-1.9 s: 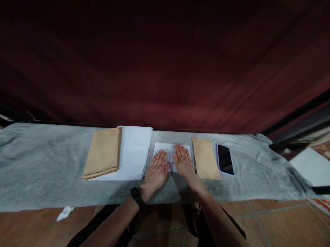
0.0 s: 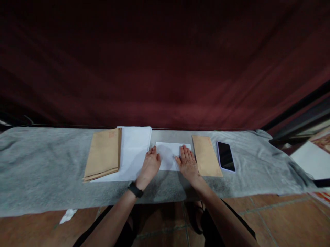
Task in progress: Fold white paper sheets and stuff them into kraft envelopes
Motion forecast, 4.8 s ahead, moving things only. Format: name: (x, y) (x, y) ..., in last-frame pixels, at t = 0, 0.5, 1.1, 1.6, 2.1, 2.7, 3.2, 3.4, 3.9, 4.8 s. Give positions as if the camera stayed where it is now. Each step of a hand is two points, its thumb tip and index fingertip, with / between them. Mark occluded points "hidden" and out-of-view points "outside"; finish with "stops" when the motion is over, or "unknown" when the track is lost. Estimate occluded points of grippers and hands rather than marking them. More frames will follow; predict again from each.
left hand: (158, 155)/(156, 147) (161, 151)/(161, 153) (167, 169)/(173, 167) (162, 178)/(168, 172) (161, 166)/(163, 165) (160, 154)/(158, 159) (159, 155)/(158, 157) stops
right hand: (177, 158)/(182, 148) (178, 156)/(182, 147) (187, 163)/(179, 150) (183, 177)/(174, 172) (182, 166)/(180, 165) (183, 155)/(185, 149) stops

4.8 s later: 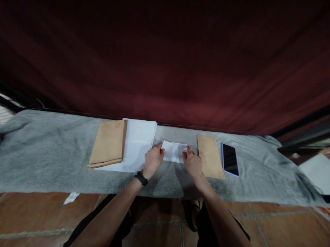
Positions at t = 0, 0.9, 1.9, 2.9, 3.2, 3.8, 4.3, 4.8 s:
left hand: (162, 150)/(161, 150) (163, 150)/(163, 149) (162, 150)/(162, 148) (177, 161)/(177, 150) (176, 163)/(174, 151) (170, 161)/(171, 150) (173, 161)/(172, 150) (178, 173)/(175, 160)
right hand: (185, 153)/(188, 147) (171, 161)/(172, 150) (173, 158)/(175, 149) (177, 160)/(175, 150) (178, 159)/(176, 149) (176, 160)/(176, 149) (178, 160)/(179, 150) (179, 162)/(178, 151)

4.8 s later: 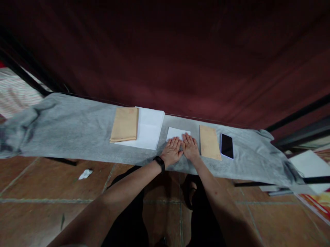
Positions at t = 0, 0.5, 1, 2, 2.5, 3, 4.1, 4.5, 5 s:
left hand: (182, 152)/(180, 142) (182, 155)/(182, 144) (180, 149)/(181, 141) (181, 140)/(179, 132) (182, 141)/(182, 133) (180, 141)/(181, 134) (178, 141)/(179, 133) (178, 140)/(179, 133) (177, 137)/(175, 129)

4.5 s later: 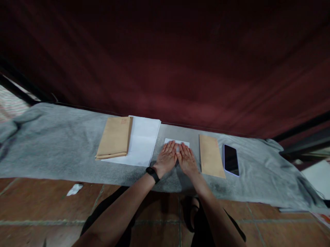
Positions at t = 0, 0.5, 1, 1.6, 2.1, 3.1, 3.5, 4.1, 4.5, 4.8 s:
left hand: (175, 154)/(176, 145) (174, 150)/(172, 141) (175, 154)/(176, 144) (172, 151)/(170, 142) (173, 151)/(172, 141) (174, 150)/(181, 141) (172, 158)/(177, 156) (177, 161)/(176, 150) (176, 160)/(173, 147) (174, 159)/(173, 147)
right hand: (178, 154)/(180, 146) (182, 153)/(185, 145) (178, 155)/(179, 145) (183, 152)/(185, 144) (185, 149)/(185, 140) (186, 146)/(185, 146) (188, 158)/(183, 156) (179, 157)/(177, 149) (181, 154)/(180, 146) (184, 151)/(182, 145)

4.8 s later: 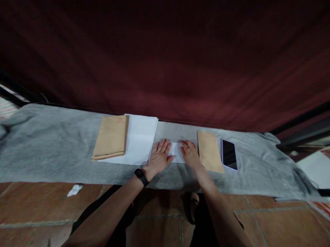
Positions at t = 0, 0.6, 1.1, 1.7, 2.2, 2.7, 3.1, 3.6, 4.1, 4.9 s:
right hand: (182, 148)/(180, 142) (173, 154)/(172, 145) (177, 155)/(179, 145) (182, 155)/(184, 144) (174, 157)/(175, 147) (180, 156)/(183, 146) (180, 156)/(183, 146) (177, 163)/(180, 153) (181, 157)/(184, 149) (182, 153)/(183, 144)

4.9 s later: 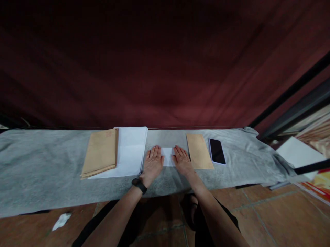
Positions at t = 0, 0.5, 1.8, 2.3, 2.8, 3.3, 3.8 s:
left hand: (162, 157)/(160, 149) (162, 156)/(162, 147) (160, 156)/(158, 147) (161, 156)/(161, 148) (161, 153)/(163, 145) (156, 163)/(163, 159) (159, 167)/(164, 164)
right hand: (174, 157)/(174, 149) (175, 155)/(173, 147) (175, 156)/(174, 148) (173, 154)/(173, 148) (175, 148)/(173, 147) (176, 162)/(171, 161) (169, 162)/(165, 155)

